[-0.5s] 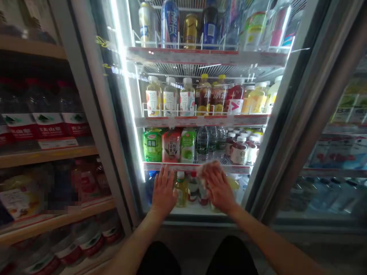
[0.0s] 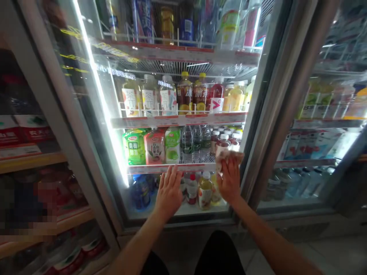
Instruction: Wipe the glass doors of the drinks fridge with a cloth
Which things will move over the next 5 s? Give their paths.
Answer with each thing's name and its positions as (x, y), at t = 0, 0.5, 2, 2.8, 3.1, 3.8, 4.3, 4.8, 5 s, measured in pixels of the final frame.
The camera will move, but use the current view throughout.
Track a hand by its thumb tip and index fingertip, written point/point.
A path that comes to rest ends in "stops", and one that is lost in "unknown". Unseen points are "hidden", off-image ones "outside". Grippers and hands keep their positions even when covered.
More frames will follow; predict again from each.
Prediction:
beige cleaning cloth: (229, 158) (238, 180) (194, 154) (220, 120) (179, 136) (128, 144) (107, 149) (139, 175) (162, 134)
left hand: (176, 190)/(181, 173) (168, 185)/(172, 169) (155, 169)/(150, 152) (154, 164)/(149, 148) (141, 168)/(136, 151) (97, 179)/(89, 159) (83, 190)/(74, 171) (104, 184)/(102, 164) (120, 172)/(116, 153)
right hand: (219, 181)/(224, 168) (228, 180)/(235, 168) (196, 163)/(191, 149) (196, 147)/(197, 130) (175, 156)/(169, 140) (129, 170)/(117, 158) (114, 173)/(98, 163) (145, 178)/(131, 169) (161, 162)/(153, 149)

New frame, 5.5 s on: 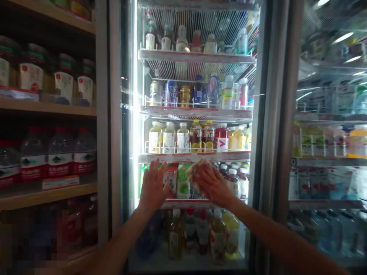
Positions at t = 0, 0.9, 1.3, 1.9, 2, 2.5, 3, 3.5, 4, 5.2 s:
beige cleaning cloth: (200, 170) (220, 109) (215, 103) (221, 89) (201, 99) (173, 128) (150, 104) (135, 170) (182, 144) (246, 157)
left hand: (167, 177)/(166, 161) (172, 137)/(168, 123) (158, 126)/(151, 114) (153, 130)/(148, 116) (154, 130)/(150, 116) (150, 134)/(146, 120) (114, 147)/(108, 131) (118, 162)/(114, 146) (147, 165)/(146, 150) (184, 191)/(187, 175)
right hand: (201, 176)/(194, 164) (215, 125)/(212, 113) (214, 116)/(211, 103) (197, 112)/(196, 98) (192, 121)/(189, 108) (174, 137)/(168, 123) (143, 135)/(140, 123) (141, 177)/(130, 167) (180, 168)/(174, 155) (237, 182)/(235, 168)

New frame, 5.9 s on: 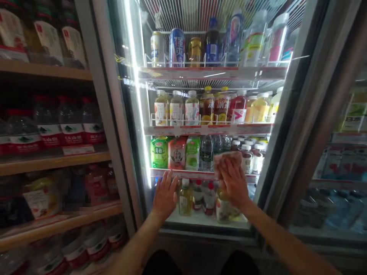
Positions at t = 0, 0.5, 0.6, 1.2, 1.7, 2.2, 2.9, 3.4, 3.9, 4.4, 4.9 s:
beige cleaning cloth: (228, 163) (185, 185) (183, 189) (154, 188) (154, 191) (203, 164) (236, 182) (260, 200) (237, 177) (202, 196) (181, 171)
left hand: (173, 194)/(178, 179) (154, 194)/(156, 177) (151, 194)/(152, 177) (135, 199)/(134, 182) (127, 201)/(125, 184) (156, 194)/(156, 176) (186, 197)/(188, 180) (194, 199)/(197, 184) (189, 202)/(193, 186) (172, 204)/(175, 187) (153, 197)/(152, 180)
right hand: (221, 192)/(217, 177) (190, 196)/(180, 184) (186, 197)/(176, 184) (162, 198)/(150, 189) (160, 200)/(148, 193) (197, 192)/(191, 178) (232, 203)/(227, 187) (252, 206)/(253, 189) (229, 203)/(227, 187) (206, 205)/(196, 193) (184, 201)/(174, 187)

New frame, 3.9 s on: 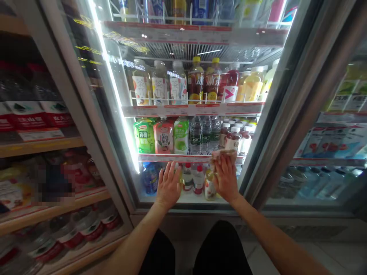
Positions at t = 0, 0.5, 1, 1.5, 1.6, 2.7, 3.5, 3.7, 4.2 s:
beige cleaning cloth: (224, 158) (189, 178) (167, 155) (139, 177) (131, 155) (120, 136) (160, 130) (122, 128) (153, 121)
left hand: (176, 184)/(180, 169) (159, 187)/(162, 171) (138, 182)/(136, 165) (119, 185)/(115, 168) (117, 186)/(112, 169) (135, 142)/(120, 136) (164, 139)/(156, 126) (149, 135)/(132, 124) (164, 133)/(153, 118)
right hand: (215, 182)/(214, 168) (193, 186)/(183, 175) (170, 184)/(160, 172) (144, 182)/(131, 175) (140, 179)/(127, 170) (203, 159)/(194, 148) (225, 155)/(227, 139) (224, 156)/(229, 139) (233, 149)/(244, 131)

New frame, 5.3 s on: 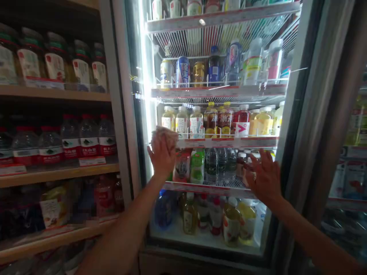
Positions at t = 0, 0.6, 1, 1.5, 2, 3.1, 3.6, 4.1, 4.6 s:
beige cleaning cloth: (165, 138) (208, 147) (193, 139) (222, 130) (211, 136) (180, 169) (195, 147) (200, 116) (250, 113)
left hand: (181, 150)/(172, 136) (200, 156)/(198, 141) (194, 152)/(190, 138) (213, 142)/(216, 128) (204, 144)/(207, 130) (176, 178)/(177, 166) (194, 156)/(195, 144) (210, 140)/(211, 125) (249, 133)/(253, 118)
right hand: (244, 170)/(247, 154) (246, 170)/(255, 153) (240, 165)/(243, 148) (248, 158)/(252, 141) (247, 162)/(253, 143) (238, 168)/(245, 149) (247, 174)/(248, 157) (265, 176)/(267, 159) (291, 176)/(299, 156)

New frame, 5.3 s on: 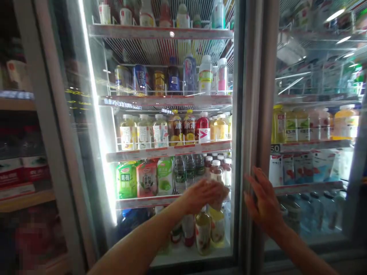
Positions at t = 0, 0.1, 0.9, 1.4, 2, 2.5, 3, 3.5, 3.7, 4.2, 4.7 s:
beige cleaning cloth: (217, 193) (204, 157) (164, 187) (146, 193) (118, 190) (137, 191) (167, 166) (196, 159) (220, 169) (227, 153) (200, 182)
left hand: (209, 192)/(221, 186) (199, 183)/(208, 174) (155, 197)/(165, 189) (137, 196)/(145, 185) (124, 203)/(125, 189) (131, 196)/(135, 183) (163, 183)/(166, 169) (147, 184)/(146, 168) (149, 187)/(148, 171) (150, 188)/(148, 171) (147, 195)/(149, 178)
right hand: (246, 189)/(245, 171) (240, 190)/(239, 173) (207, 199)/(201, 184) (195, 200)/(188, 186) (191, 197)/(186, 185) (187, 199)/(182, 187) (170, 195)/(156, 183) (194, 181)/(190, 167) (214, 182)/(214, 167) (217, 182)/(219, 168) (196, 202)/(189, 191)

